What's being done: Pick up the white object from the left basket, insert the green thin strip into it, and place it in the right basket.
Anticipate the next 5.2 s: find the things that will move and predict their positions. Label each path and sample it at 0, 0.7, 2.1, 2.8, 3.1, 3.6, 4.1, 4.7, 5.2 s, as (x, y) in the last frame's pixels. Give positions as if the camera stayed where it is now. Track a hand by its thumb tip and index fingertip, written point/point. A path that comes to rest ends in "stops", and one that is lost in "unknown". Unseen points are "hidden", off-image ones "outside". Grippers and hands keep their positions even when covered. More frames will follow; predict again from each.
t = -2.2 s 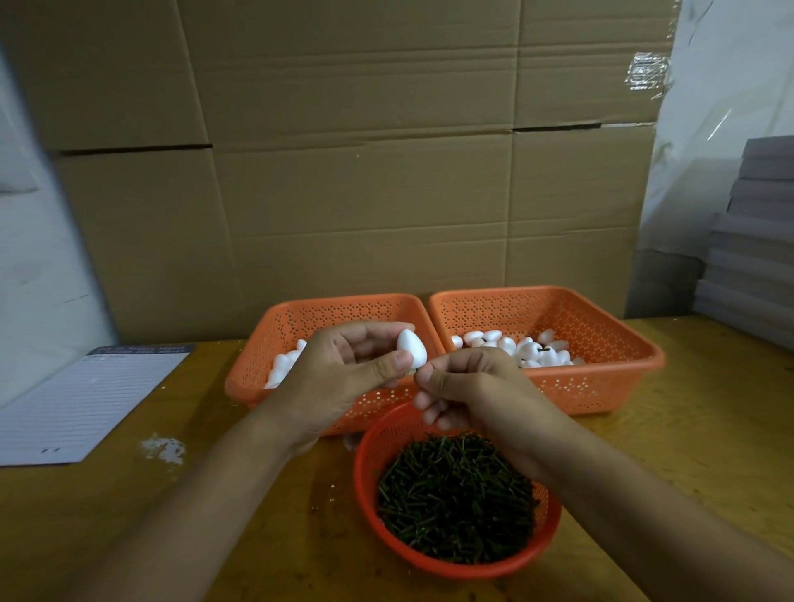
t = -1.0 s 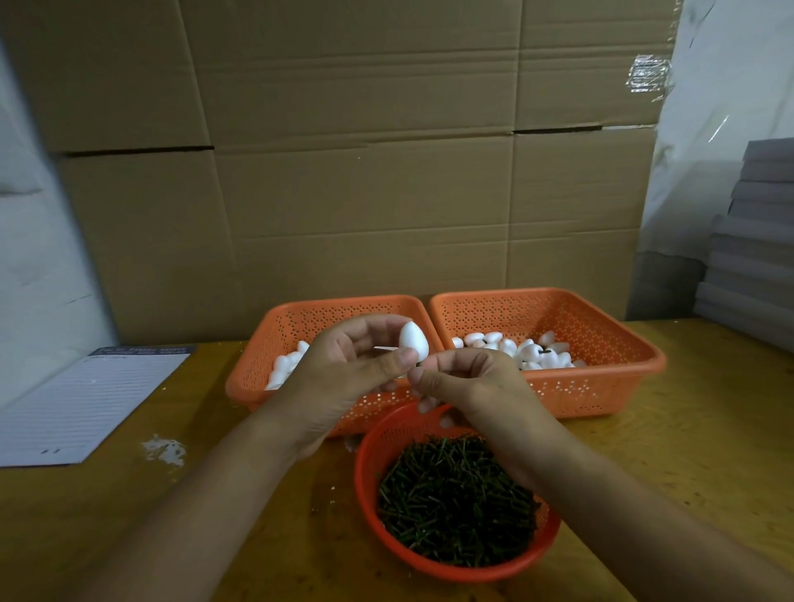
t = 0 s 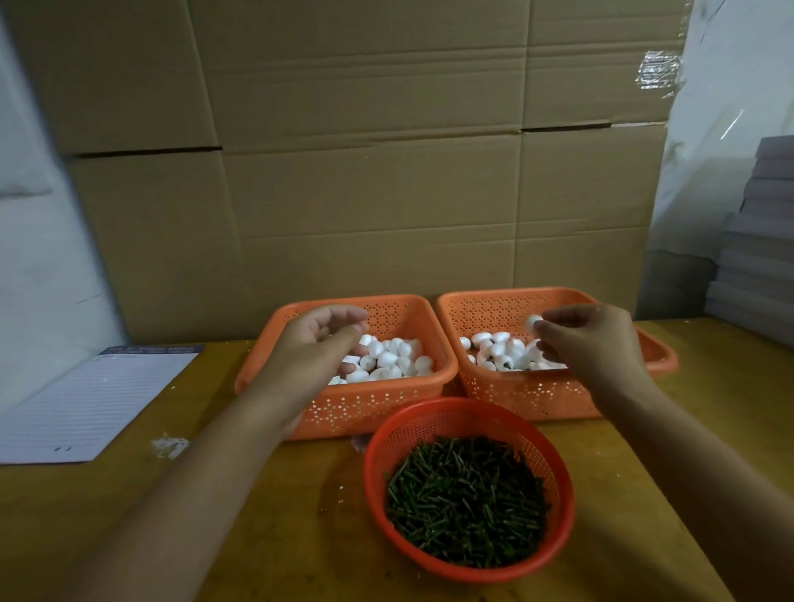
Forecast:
white foam bud: hidden hidden (399, 346) (408, 362) (408, 373) (406, 375) (406, 357) (398, 351) (407, 357)
thin green stem: hidden hidden hidden hidden hidden hidden hidden (432, 382) (445, 370)
left hand: (357, 325)/(368, 315) (371, 356)/(386, 338) (400, 356)/(410, 328) (407, 342)/(419, 366) (417, 396)/(407, 364) (425, 400)/(426, 365) (414, 366)/(426, 344) (405, 345)/(413, 345) (408, 355)/(411, 345)
right hand: (536, 324)/(535, 318) (451, 521)/(415, 471) (451, 517)/(414, 469) (443, 511)/(419, 477) (448, 513)/(422, 479) (442, 494)/(423, 477) (439, 435)/(430, 436) (438, 393)/(425, 399) (431, 380)/(429, 369)

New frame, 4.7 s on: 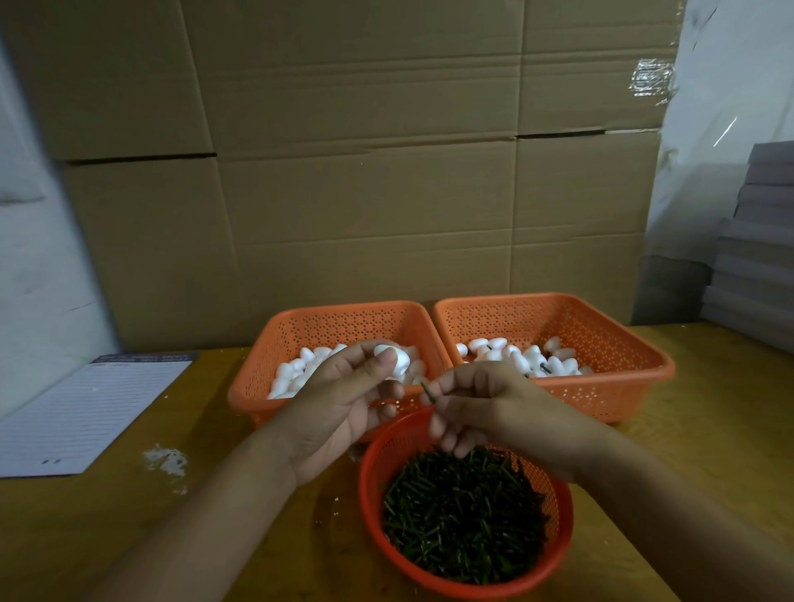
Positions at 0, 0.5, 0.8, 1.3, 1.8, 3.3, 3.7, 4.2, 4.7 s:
white foam bud: (393, 360) (402, 367) (402, 368) (400, 367) (404, 369) (409, 378) (417, 368) (422, 357) (422, 364)
thin green stem: (428, 391) (441, 379) (434, 366) (436, 358) (425, 362) (428, 379) hidden hidden hidden
left hand: (400, 355)/(409, 353) (403, 364)/(407, 354) (407, 381)/(404, 355) (406, 376)/(417, 346) (408, 386)/(420, 353) (427, 393)/(425, 353) (422, 376)/(412, 324) (419, 371)/(415, 332) (419, 371)/(426, 347)
right hand: (435, 402)/(421, 408) (427, 390)/(425, 378) (444, 360)/(428, 360) (452, 357)/(434, 349) (446, 363)/(434, 357) (432, 374)/(429, 387) (418, 394)/(414, 410) (418, 386)/(420, 397) (413, 388)/(417, 405)

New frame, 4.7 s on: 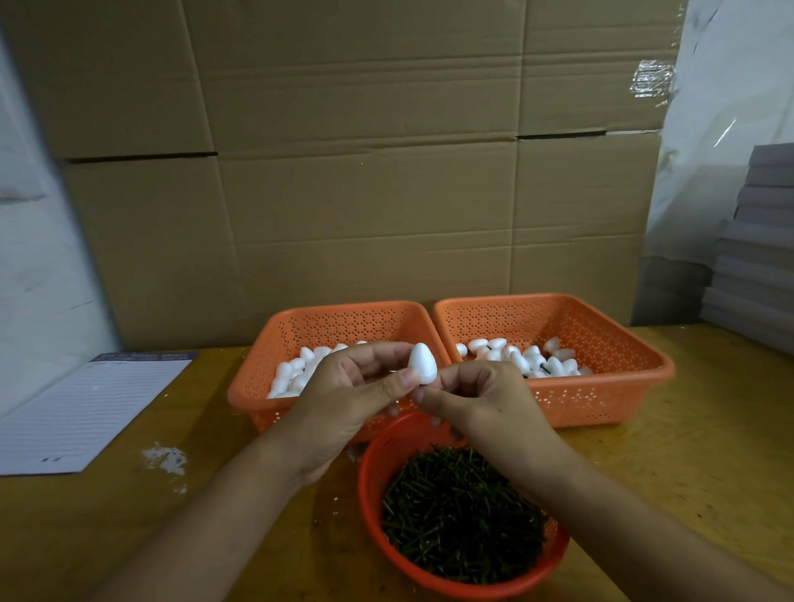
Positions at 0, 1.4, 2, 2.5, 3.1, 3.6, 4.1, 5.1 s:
white foam bud: hidden hidden hidden (408, 354) (387, 359) (394, 366) (384, 360) (397, 354)
left hand: (419, 371)/(426, 347) (365, 358)/(376, 349) (399, 381)/(409, 370) (413, 357)/(414, 349) (391, 374)/(391, 348) (404, 377)/(404, 358) (377, 339)/(412, 354) (393, 347)/(410, 345)
right hand: (413, 388)/(416, 405) (430, 520)/(404, 483) (430, 521)/(407, 495) (430, 516)/(410, 497) (423, 431)/(426, 451) (419, 457)/(412, 468) (420, 459)/(413, 468) (433, 391)/(431, 395)

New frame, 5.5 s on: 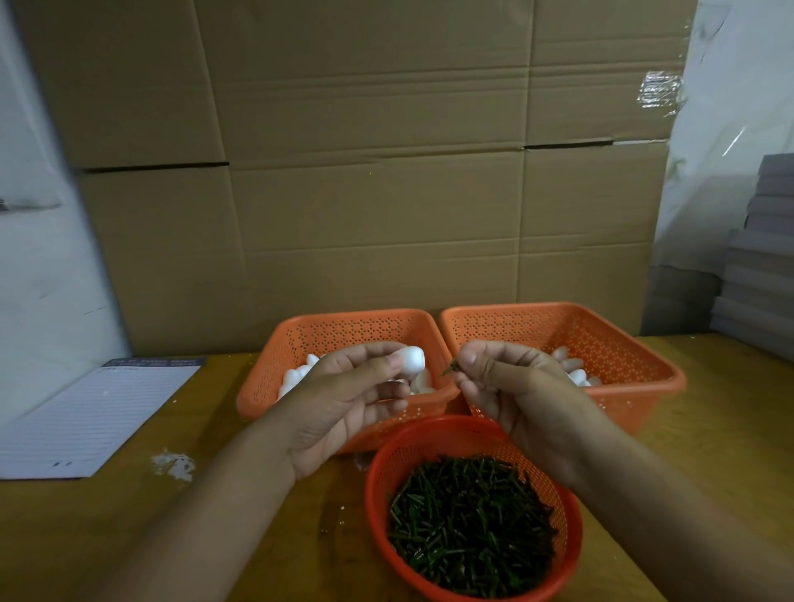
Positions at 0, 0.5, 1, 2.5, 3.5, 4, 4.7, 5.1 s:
white foam bud: (409, 360) (419, 372) (425, 378) (431, 370) (424, 366) (426, 367) (532, 331) hidden
left hand: (408, 360)/(419, 351) (417, 383)/(423, 357) (425, 389)/(429, 365) (418, 373)/(424, 348) (421, 371)/(424, 345) (429, 376)/(427, 345) (365, 346)/(375, 332) (338, 336)/(346, 320)
right hand: (463, 363)/(460, 358) (462, 361)/(466, 349) (445, 369)/(454, 363) (419, 398)/(421, 412) (423, 394)/(414, 412) (418, 391)/(422, 413) (540, 357)/(542, 379) (507, 353)/(497, 349)

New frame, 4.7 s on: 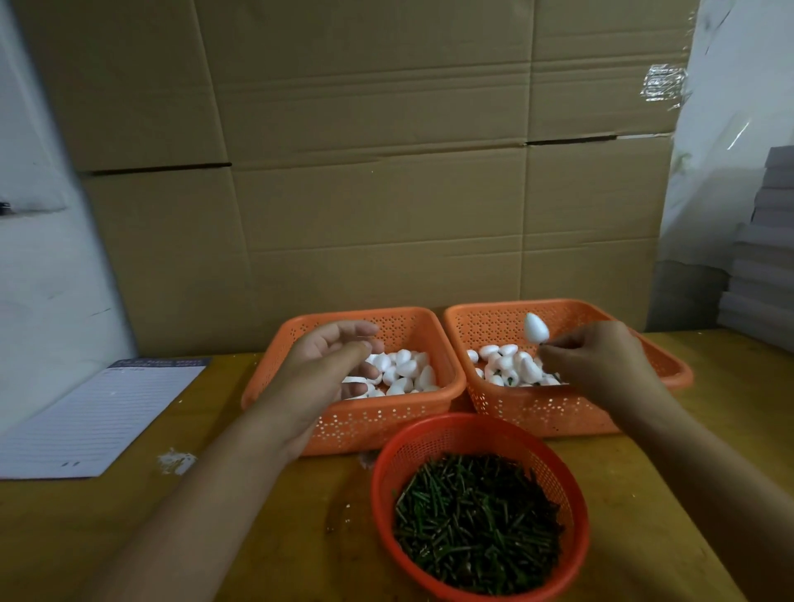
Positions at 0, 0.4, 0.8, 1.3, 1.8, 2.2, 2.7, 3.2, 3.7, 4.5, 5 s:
white foam bud: hidden hidden hidden hidden (394, 355) (401, 369) (397, 353) (411, 369) (411, 366) (414, 360) (410, 356)
left hand: (369, 344)/(378, 330) (342, 334)/(349, 318) (336, 370)/(341, 361) (332, 385)/(334, 396) (402, 375)/(409, 343) (411, 388)/(413, 360) (385, 324)/(419, 350) (427, 363)/(424, 361) (422, 369)/(427, 357) (427, 357)/(429, 338) (419, 372)/(426, 341)
right hand: (544, 354)/(546, 375) (512, 350)/(502, 346) (466, 544)/(428, 498) (464, 543)/(425, 495) (457, 540)/(422, 492) (458, 538)/(421, 488) (460, 538)/(422, 490) (462, 525)/(450, 524) (455, 501)/(450, 501) (464, 484)/(440, 485) (473, 477)/(452, 482)

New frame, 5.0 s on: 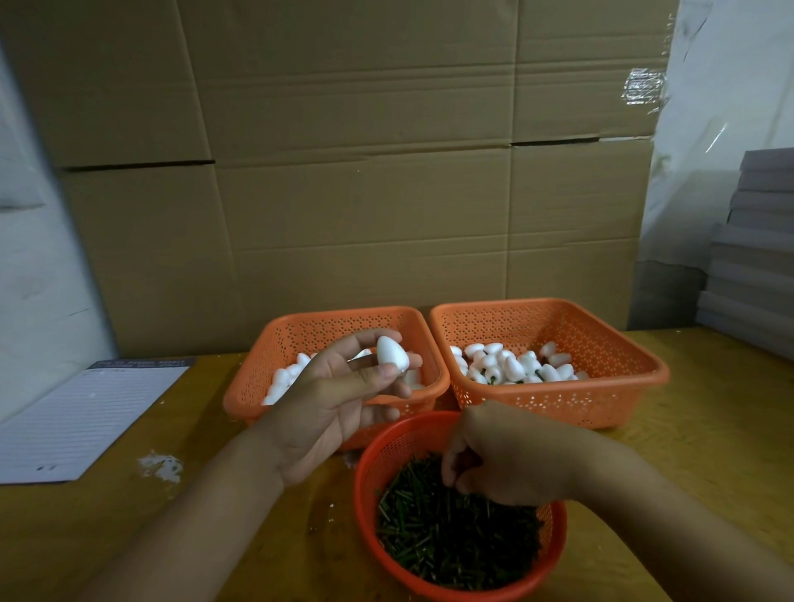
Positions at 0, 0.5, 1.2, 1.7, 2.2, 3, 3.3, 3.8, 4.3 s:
white foam bud: (392, 355) (390, 352) (394, 351) (400, 358) (402, 359) (398, 356) (400, 358) (410, 351) (406, 352)
thin green stem: hidden (429, 377) (417, 373) (413, 380) (412, 379) (410, 377) hidden hidden hidden
right hand: (456, 475)/(435, 480) (430, 385)/(420, 387) (421, 388)/(420, 397) (416, 388)/(411, 398) (410, 384)/(401, 392) (415, 383)/(403, 395) (414, 384)/(402, 400) (405, 385)/(401, 389) (402, 387)/(393, 392)

